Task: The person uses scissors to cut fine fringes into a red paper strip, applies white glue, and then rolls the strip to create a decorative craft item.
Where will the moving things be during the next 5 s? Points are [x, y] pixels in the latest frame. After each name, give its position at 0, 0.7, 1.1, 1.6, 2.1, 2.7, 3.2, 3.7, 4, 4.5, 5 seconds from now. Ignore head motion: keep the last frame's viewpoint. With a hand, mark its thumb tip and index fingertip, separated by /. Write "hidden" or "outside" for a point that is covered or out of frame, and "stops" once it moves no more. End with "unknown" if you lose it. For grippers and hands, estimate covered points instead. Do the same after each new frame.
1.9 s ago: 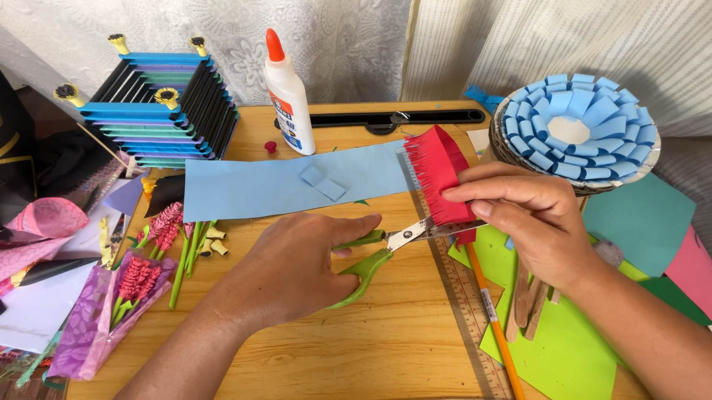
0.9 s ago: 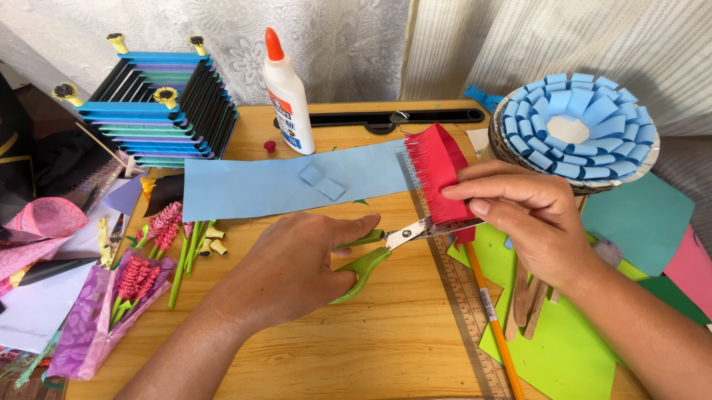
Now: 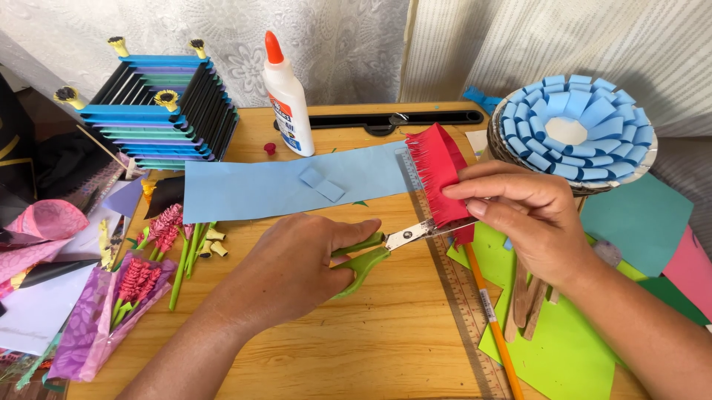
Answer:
green-handled scissors: [395, 240] [360, 219] [347, 205] [346, 210] [310, 214] stops
red fringed paper strip: [442, 178] [463, 167] [464, 162] [455, 164] [459, 173] [462, 181] [463, 187] [413, 168] [417, 160] [405, 146] [422, 133]
left hand: [338, 268]/[380, 223] [318, 260]/[339, 194] [319, 255]/[323, 188] [308, 222]/[311, 220] [385, 233]/[383, 204] [418, 234]/[423, 221] [404, 224]/[401, 211] [362, 194]/[353, 175] [359, 191]/[346, 166] [317, 173]/[312, 156] [297, 166]/[294, 151]
right hand: [468, 206]/[452, 187] [485, 187]/[474, 161] [479, 192]/[475, 156] [479, 193]/[470, 163] [451, 208]/[465, 146] [444, 212]/[438, 202] [459, 217]/[456, 194] [417, 190]/[418, 165] [382, 180]/[383, 155] [425, 153]/[431, 137] [433, 144]/[442, 108]

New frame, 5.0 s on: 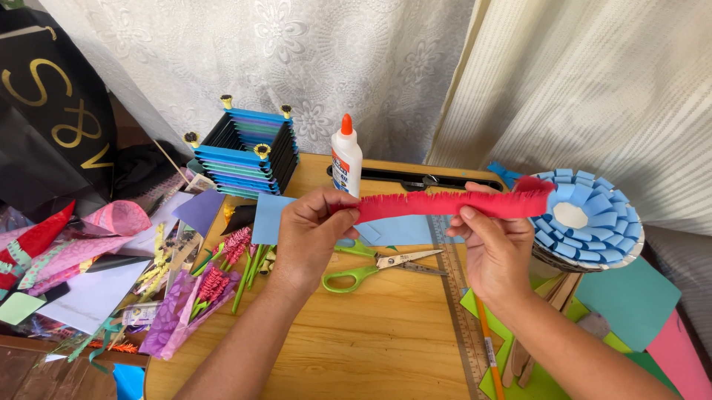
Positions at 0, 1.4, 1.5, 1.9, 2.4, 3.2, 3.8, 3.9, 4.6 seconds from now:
red fringed paper strip: [456, 203] [499, 247] [498, 248] [508, 241] [506, 241] [505, 246] [490, 247] [491, 246] [472, 233]
left hand: [356, 213]/[357, 202] [417, 253]/[415, 228] [415, 252]/[415, 231] [407, 244]/[405, 223] [408, 245]/[407, 222] [410, 243]/[409, 229] [404, 243]/[407, 223] [401, 243]/[406, 223] [393, 234]/[393, 214]
right hand: [463, 212]/[473, 186] [411, 250]/[413, 221] [411, 250]/[414, 224] [425, 239]/[427, 227] [424, 239]/[425, 226] [423, 246]/[423, 227] [423, 243]/[420, 228] [423, 243]/[419, 228] [431, 234]/[425, 217]

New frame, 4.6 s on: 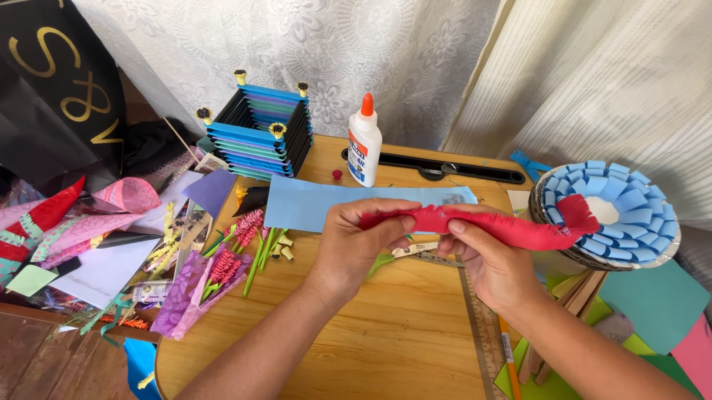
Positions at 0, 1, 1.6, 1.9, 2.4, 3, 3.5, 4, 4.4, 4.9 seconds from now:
red fringed paper strip: [497, 226] [438, 205] [430, 211] [430, 215] [400, 207] [377, 196] [398, 221] [402, 200] [430, 211] [451, 216]
left hand: [413, 224]/[414, 203] [400, 208]/[394, 195] [410, 216]/[403, 207] [437, 234]/[427, 214] [422, 226]/[415, 213] [399, 205]/[394, 189] [438, 234]/[435, 219] [403, 203]/[400, 187] [412, 210]/[404, 191] [413, 216]/[407, 197]
right hand: [453, 225]/[446, 207] [470, 216]/[465, 198] [460, 219]/[456, 201] [449, 226]/[447, 209] [451, 222]/[451, 205] [478, 209]/[473, 188] [445, 231]/[446, 216] [472, 216]/[471, 193] [452, 222]/[461, 216] [447, 225]/[451, 208]

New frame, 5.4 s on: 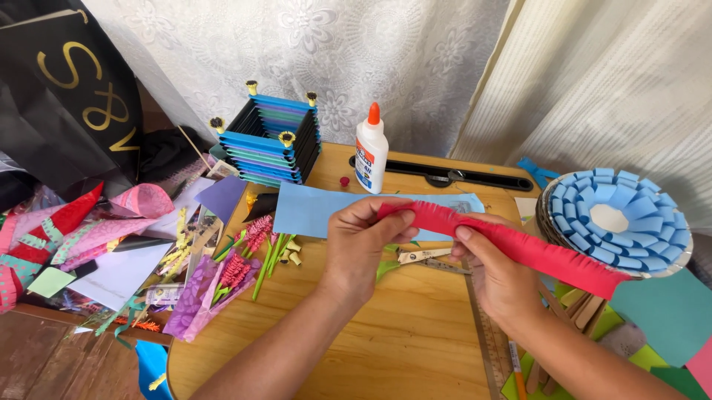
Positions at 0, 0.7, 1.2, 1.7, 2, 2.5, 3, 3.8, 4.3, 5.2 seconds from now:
red fringed paper strip: [503, 239] [541, 253] [540, 263] [538, 254] [540, 252] [532, 248] [473, 207] [433, 185] [527, 187] [523, 172]
left hand: [413, 218]/[409, 203] [403, 212]/[416, 213] [433, 240]/[431, 223] [435, 239]/[436, 231] [436, 243]/[435, 234] [429, 234]/[421, 227] [377, 200]/[372, 188] [301, 163]/[298, 160] [436, 242]/[424, 235] [356, 267]/[366, 271]
right hand: [459, 232]/[461, 215] [460, 233]/[459, 223] [449, 246]/[442, 229] [452, 240]/[439, 230] [455, 242]/[453, 225] [461, 240]/[458, 230] [500, 213]/[492, 206] [553, 196]/[527, 183] [469, 227]/[457, 216] [500, 214]/[523, 179]

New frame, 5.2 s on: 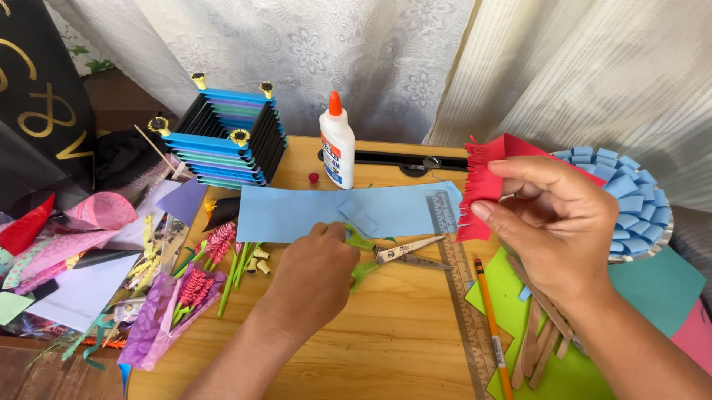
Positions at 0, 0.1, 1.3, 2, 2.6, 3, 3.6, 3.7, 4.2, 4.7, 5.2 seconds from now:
green-handled scissors: [379, 257] [380, 257] [373, 223] [400, 244] stops
red fringed paper strip: [497, 161] [495, 160] [505, 169] [475, 182] [471, 178] [471, 178] [468, 180] stops
left hand: [329, 271]/[341, 274] [331, 271]/[340, 272] [352, 267]/[359, 232] [362, 280]/[390, 230] [363, 283]/[394, 232] [358, 284]/[392, 232] [364, 284]/[394, 236] [365, 283]/[394, 237] [364, 281]/[394, 237] stops
right hand: [475, 209]/[498, 169] [474, 208]/[497, 168] [503, 200]/[513, 153] [484, 222]/[483, 179] [482, 218]/[476, 183] [481, 227]/[479, 184] [480, 228]/[474, 189] [478, 228]/[473, 190] [475, 231]/[472, 191] stops

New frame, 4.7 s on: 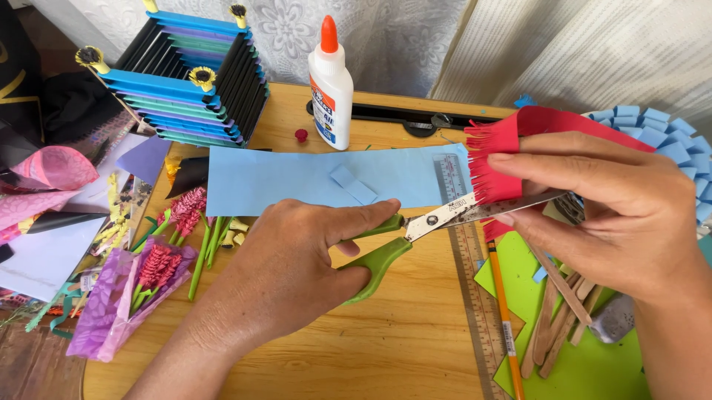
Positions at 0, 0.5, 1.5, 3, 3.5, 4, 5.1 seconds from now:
red fringed paper strip: [497, 144] [497, 145] [496, 144] [484, 158] [484, 158] [493, 149] [492, 145]
left hand: [359, 264]/[399, 214] [357, 268]/[400, 212] [353, 261]/[397, 209] [354, 272]/[401, 215] [351, 268]/[401, 217] [347, 274]/[393, 207] [351, 268]/[394, 203]
right hand: [504, 205]/[505, 160] [502, 208]/[503, 159] [494, 213]/[502, 161] [507, 229]/[497, 176] [506, 231]/[500, 176] [509, 220]/[503, 167] [513, 207]/[496, 159]

